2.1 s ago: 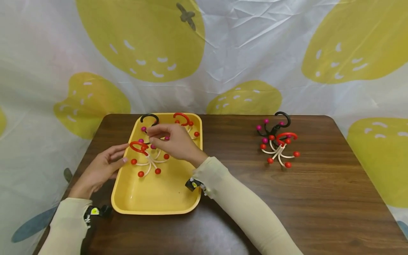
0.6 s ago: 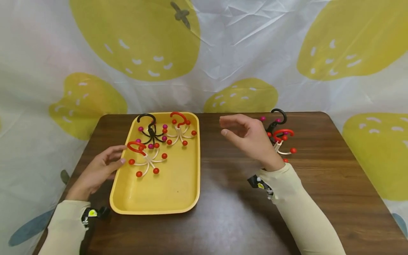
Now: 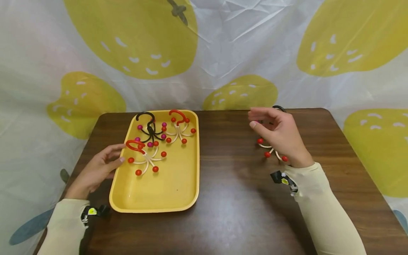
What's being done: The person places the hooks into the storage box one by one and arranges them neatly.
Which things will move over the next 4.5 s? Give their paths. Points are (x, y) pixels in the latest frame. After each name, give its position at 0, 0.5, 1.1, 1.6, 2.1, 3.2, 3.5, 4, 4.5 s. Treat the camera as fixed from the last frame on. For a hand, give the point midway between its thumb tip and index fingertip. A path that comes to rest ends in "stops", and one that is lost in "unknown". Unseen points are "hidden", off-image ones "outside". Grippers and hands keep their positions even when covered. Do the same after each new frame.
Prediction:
white multi-prong hook with red hanger and red balls: (273, 148) (273, 148) (273, 148) (273, 145) (273, 144) (270, 145) (267, 144) (258, 143) (245, 143)
right hand: (249, 118) (271, 117) (284, 122) (283, 127) (280, 129) (276, 126) (273, 126) (263, 124) (250, 123)

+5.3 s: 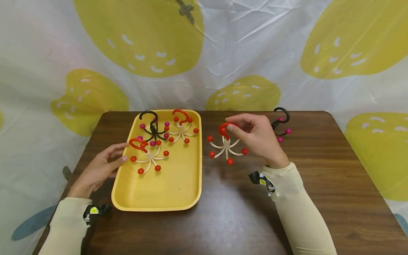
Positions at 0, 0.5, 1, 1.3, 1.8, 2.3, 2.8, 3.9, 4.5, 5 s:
white multi-prong hook with red hanger and red balls: (227, 145) (210, 144) (189, 147) (183, 147) (180, 150) (180, 151) stops
right hand: (227, 125) (207, 126) (186, 126) (179, 127) (175, 130) (176, 134) (177, 138) (189, 131) (207, 126) (229, 120)

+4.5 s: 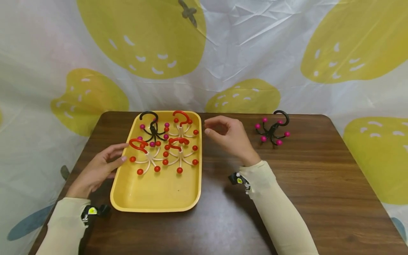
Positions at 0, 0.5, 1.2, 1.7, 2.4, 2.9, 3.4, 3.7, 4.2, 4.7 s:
black multi-prong hook with pink balls: (273, 128) (273, 128) (273, 128) (273, 128) (273, 128) (273, 129) (272, 131) (271, 131) (270, 130) (258, 133)
right hand: (207, 127) (229, 121) (265, 113) (283, 112) (283, 118) (282, 118) (281, 117) (281, 117) (281, 115) (269, 117)

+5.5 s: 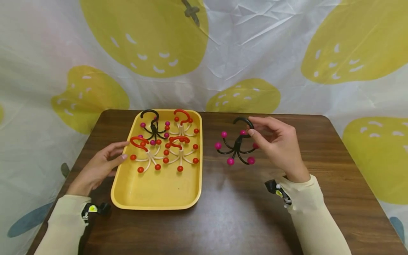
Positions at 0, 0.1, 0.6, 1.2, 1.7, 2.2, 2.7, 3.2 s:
black multi-prong hook with pink balls: (238, 143) (236, 144) (215, 155) (192, 165) (172, 172) (155, 178) (148, 180) (143, 180)
right hand: (248, 126) (246, 128) (224, 139) (196, 148) (173, 157) (156, 162) (148, 166) (145, 164)

